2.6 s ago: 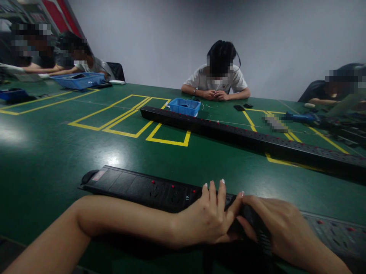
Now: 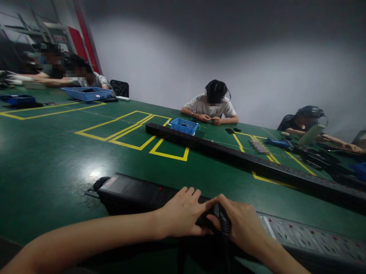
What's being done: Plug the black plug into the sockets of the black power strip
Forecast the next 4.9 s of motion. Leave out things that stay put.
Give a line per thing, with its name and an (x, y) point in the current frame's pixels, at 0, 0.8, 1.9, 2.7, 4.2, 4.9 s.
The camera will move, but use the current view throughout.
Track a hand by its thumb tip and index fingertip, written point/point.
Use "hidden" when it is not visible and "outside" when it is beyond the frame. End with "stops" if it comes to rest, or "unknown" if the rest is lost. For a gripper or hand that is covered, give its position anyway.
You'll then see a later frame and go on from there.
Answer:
long black power strip: (232, 221) (228, 215) stops
left hand: (212, 232)/(219, 197) (212, 226)/(217, 198) (210, 221)/(219, 197) (204, 216)/(217, 198) (208, 208)/(216, 200) (207, 209)/(216, 200)

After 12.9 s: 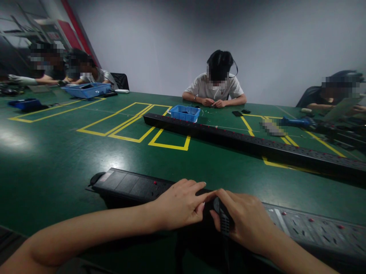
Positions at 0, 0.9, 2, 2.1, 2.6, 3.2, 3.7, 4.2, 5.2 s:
left hand: (203, 205)/(216, 192) (203, 205)/(215, 192) (204, 205)/(215, 193) (204, 204)/(215, 193) (204, 205)/(216, 192) (204, 205)/(216, 193) (204, 205)/(216, 193) (204, 206)/(217, 192) (201, 231)/(207, 184)
right hand: (218, 209)/(216, 203) (217, 209)/(215, 203) (217, 209)/(216, 203) (217, 209)/(216, 203) (217, 210)/(216, 203) (218, 209)/(216, 203) (218, 209)/(216, 203) (218, 209)/(216, 203) (234, 211)/(230, 211)

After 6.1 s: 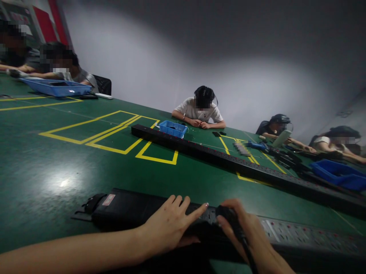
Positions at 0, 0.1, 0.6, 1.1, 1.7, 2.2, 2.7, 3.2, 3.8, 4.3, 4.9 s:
black plug with cord: (228, 217) (218, 217) (212, 222) stops
long black power strip: (229, 228) (227, 228) (223, 227) (221, 224) (219, 220) stops
left hand: (197, 238)/(208, 203) (198, 240)/(208, 204) (197, 239)/(207, 204) (198, 239)/(207, 202) (196, 222)/(207, 203) (195, 222)/(206, 203) (196, 222)/(208, 204) (195, 217)/(207, 204) stops
right hand: (226, 213)/(228, 207) (212, 215)/(214, 213) (208, 218)/(208, 216) (208, 219)/(203, 214) stops

